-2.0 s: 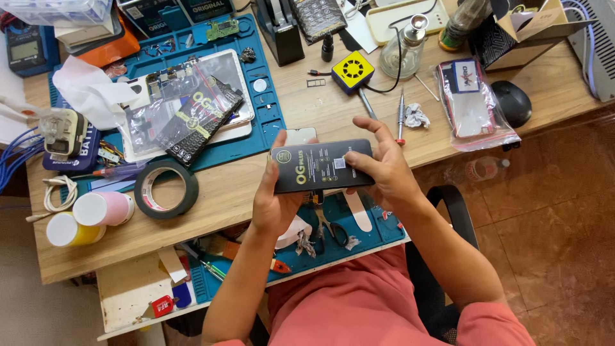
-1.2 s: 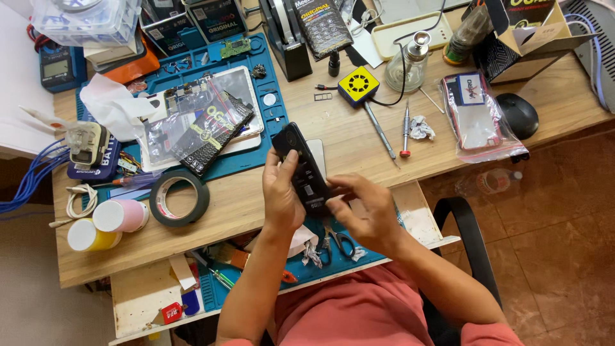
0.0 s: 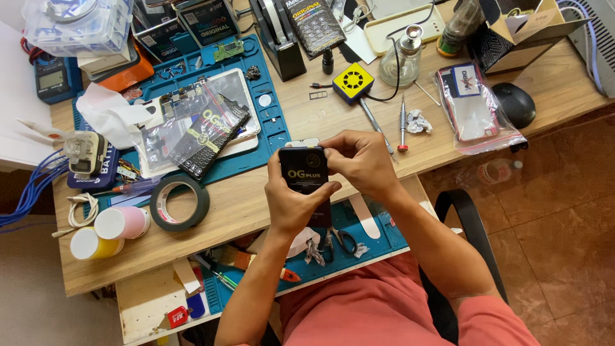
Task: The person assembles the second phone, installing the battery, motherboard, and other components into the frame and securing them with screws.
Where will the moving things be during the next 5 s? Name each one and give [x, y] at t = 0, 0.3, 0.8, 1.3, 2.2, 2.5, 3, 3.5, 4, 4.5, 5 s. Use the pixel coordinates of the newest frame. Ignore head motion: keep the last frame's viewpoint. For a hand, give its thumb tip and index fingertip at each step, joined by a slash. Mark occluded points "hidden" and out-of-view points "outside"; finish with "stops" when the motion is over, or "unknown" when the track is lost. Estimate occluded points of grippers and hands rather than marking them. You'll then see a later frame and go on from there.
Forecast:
phone body with OG Plus screen film: [307, 181] [305, 179] [306, 181] [312, 186] [327, 193] [331, 197] [335, 207] [330, 208] [296, 148] [298, 154] [313, 171]
left hand: [336, 182]/[288, 144] [331, 193]/[291, 145] [329, 197]/[300, 147] [328, 204]/[306, 156] [324, 216]/[321, 143] [314, 219]/[336, 155] [312, 225]/[345, 182] [306, 220]/[348, 159] [295, 141]/[264, 124] [301, 147]/[270, 127] [319, 167]/[287, 137]
right hand: [326, 152]/[318, 145] [330, 162]/[324, 158] [335, 173]/[322, 164] [335, 177]/[326, 174] [335, 170]/[326, 166] [336, 174]/[331, 176] [349, 189]/[342, 191] [352, 194]/[336, 192] [333, 174]/[325, 164] [323, 162]/[318, 163] [327, 135]/[319, 128]

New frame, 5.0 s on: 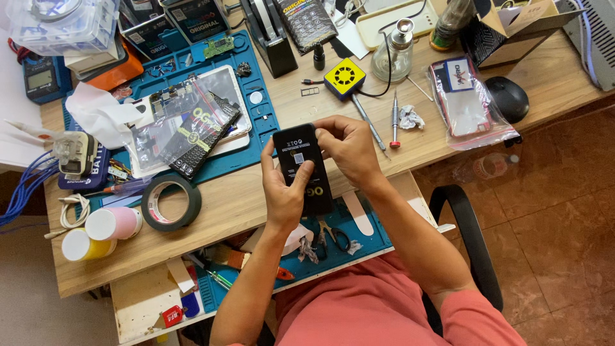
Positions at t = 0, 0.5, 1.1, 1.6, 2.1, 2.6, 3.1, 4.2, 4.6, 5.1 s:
phone body with OG Plus screen film: [303, 169] [296, 171] [295, 178] [308, 179] [316, 187] [315, 201] [312, 196] [296, 175] [277, 166] [236, 167]
dark blue phone back cover: hidden hidden hidden hidden hidden hidden hidden [319, 166] [302, 186] [321, 177]
left hand: [309, 164]/[276, 135] [326, 186]/[275, 131] [318, 201]/[279, 139] [317, 208]/[302, 143] [314, 219]/[307, 155] [295, 222]/[322, 162] [289, 213]/[299, 176] [302, 202]/[294, 160] [282, 181]/[281, 149] [242, 169]/[236, 148]
right hand: [317, 132]/[309, 125] [319, 137]/[311, 130] [321, 158]/[315, 154] [323, 159]/[313, 155] [326, 162]/[314, 156] [330, 180]/[324, 182] [334, 179]/[323, 182] [317, 187]/[312, 135] [324, 189]/[319, 133] [356, 189]/[350, 130]

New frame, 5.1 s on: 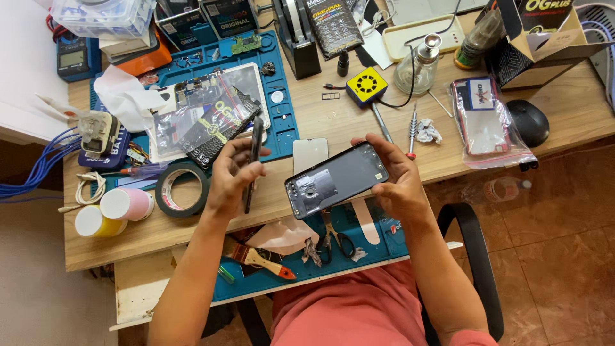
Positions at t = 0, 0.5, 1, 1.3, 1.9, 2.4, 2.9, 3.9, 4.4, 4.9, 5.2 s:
phone body with OG Plus screen film: [254, 161] [270, 176] [275, 179] [273, 178] [261, 180] stops
dark blue phone back cover: [336, 180] [371, 163] [374, 168] [364, 181] [346, 193] [344, 192] [352, 194] [337, 200] [327, 196] [299, 202] [286, 203]
left hand: [260, 164]/[256, 144] [284, 194]/[256, 161] [284, 198]/[261, 163] [281, 188]/[264, 153] [318, 179]/[326, 175] [318, 174]/[318, 168] [324, 191]/[331, 178] [326, 183]/[320, 181] [315, 186]/[309, 184] [284, 195]/[277, 197] [271, 199]/[266, 200]
right hand: [371, 195]/[369, 137] [411, 185]/[420, 129] [411, 193]/[429, 133] [405, 207]/[413, 141] [380, 207]/[382, 152] [372, 213]/[381, 156] [380, 220]/[388, 160] [368, 230]/[384, 173] [404, 170]/[413, 153] [314, 43]/[312, 56] [303, 36]/[310, 49]

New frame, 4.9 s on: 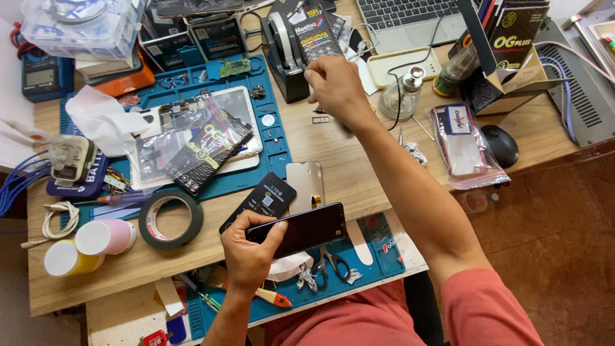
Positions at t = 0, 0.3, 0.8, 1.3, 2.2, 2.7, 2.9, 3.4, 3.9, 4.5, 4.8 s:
dark blue phone back cover: [298, 230] [286, 233] [281, 236] [284, 238] [305, 249] [310, 251] [311, 252] [311, 254] [307, 253] [297, 250] [297, 254]
left hand: [283, 223]/[275, 225] [271, 229]/[264, 229] [267, 232]/[259, 231] [271, 234]/[263, 233] [291, 242]/[286, 236] [298, 241]/[293, 237] [300, 242]/[295, 237] [298, 243]/[295, 239] [297, 244]/[293, 240] [291, 244]/[285, 239] [290, 242]/[289, 247]
right hand: [310, 72]/[308, 85] [295, 63]/[303, 76] [293, 59]/[292, 64] [306, 92]/[308, 101] [303, 234]/[267, 201] [305, 235]/[269, 193] [305, 235]/[270, 192] [307, 239]/[273, 192] [309, 236]/[281, 176] [304, 262]/[298, 247] [303, 289]/[286, 246]

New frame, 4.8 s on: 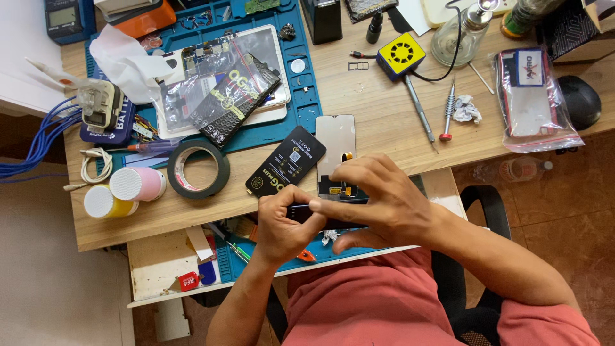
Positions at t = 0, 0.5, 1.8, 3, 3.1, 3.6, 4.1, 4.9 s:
phone body with OG Plus screen film: [285, 163] [285, 163] [285, 163] [305, 199] [322, 209] [326, 196] [324, 184] [337, 191]
dark blue phone back cover: [327, 213] [337, 217] [331, 236] [437, 171] [439, 177] [402, 192] [404, 186] [337, 182]
left hand: [319, 201]/[317, 206] [325, 210]/[309, 205] [282, 206]/[273, 181] [282, 194]/[289, 196] [299, 204]/[306, 203] [258, 180]/[308, 179] [297, 171]/[318, 148] [294, 187]/[331, 154]
right hand: [332, 251]/[316, 204] [350, 244]/[325, 208] [357, 223]/[325, 219] [490, 175]/[419, 165] [491, 174]/[420, 167] [441, 186]/[391, 193] [449, 177]/[395, 188] [332, 214]/[337, 171]

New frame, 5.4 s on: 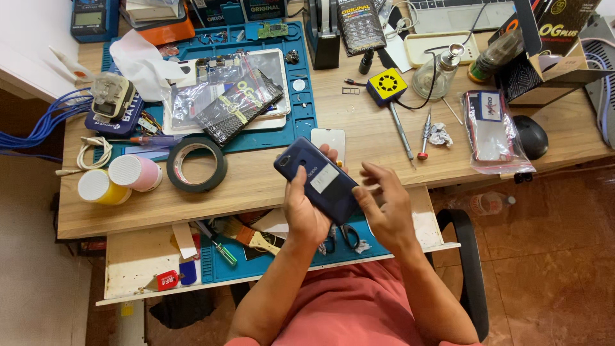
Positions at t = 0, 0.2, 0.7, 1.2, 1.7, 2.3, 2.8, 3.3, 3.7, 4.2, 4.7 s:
phone body with OG Plus screen film: hidden hidden hidden hidden hidden hidden [322, 185] [323, 222] [321, 216] [340, 238] [341, 237]
dark blue phone back cover: [318, 181] [314, 175] [313, 178] [305, 175] [308, 178] [310, 180] [322, 183] [327, 193] [331, 200] [336, 211] [333, 208]
left hand: [304, 169]/[312, 149] [293, 164]/[300, 143] [295, 167]/[303, 146] [289, 164]/[291, 145] [291, 167]/[293, 146] [294, 168]/[296, 146] [287, 194]/[295, 154] [323, 264]/[332, 207] [321, 261]/[341, 198] [328, 280]/[366, 226] [326, 280]/[364, 227]
right hand: [354, 188]/[362, 162] [356, 191]/[352, 195] [357, 192]/[353, 200] [344, 204]/[342, 192] [344, 199]/[338, 199] [368, 183]/[345, 203] [344, 215]/[338, 186] [347, 238]/[334, 214] [343, 234]/[362, 200] [367, 195]/[353, 196] [365, 200]/[357, 206]

